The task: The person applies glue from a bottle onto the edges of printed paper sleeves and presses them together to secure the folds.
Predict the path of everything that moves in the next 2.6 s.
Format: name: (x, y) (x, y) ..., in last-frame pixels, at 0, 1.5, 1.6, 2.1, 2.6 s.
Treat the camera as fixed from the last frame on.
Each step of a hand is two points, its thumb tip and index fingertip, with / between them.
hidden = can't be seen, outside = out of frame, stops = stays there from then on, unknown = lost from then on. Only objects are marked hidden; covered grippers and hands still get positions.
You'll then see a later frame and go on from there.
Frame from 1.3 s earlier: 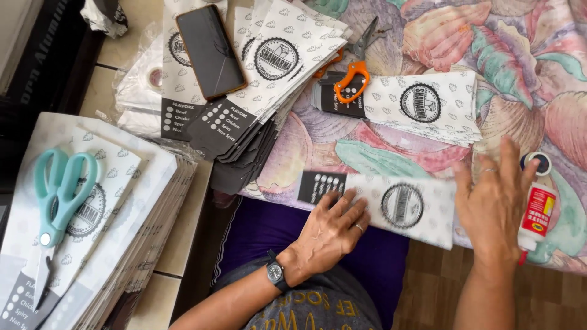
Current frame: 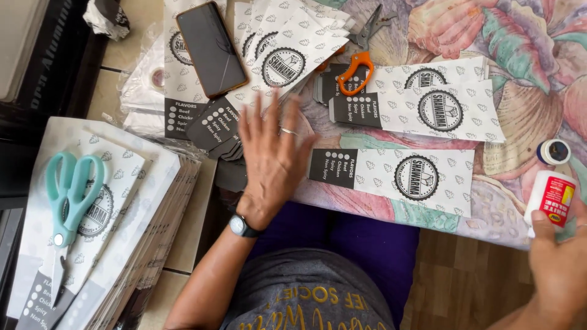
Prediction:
white glue bottle with red label: (552, 200) (459, 212) (426, 206) (466, 204) (548, 195)
printed paper sleeve: (393, 175) (413, 171) (410, 169) (400, 168) (397, 176)
left hand: (321, 132)/(299, 99) (365, 157)/(353, 162) (364, 156)/(352, 162) (376, 179)/(360, 167) (366, 188)/(368, 175)
right hand: (532, 213)/(567, 198) (455, 214)/(478, 219) (421, 209)/(442, 212) (455, 213)/(477, 214) (484, 200)/(500, 184)

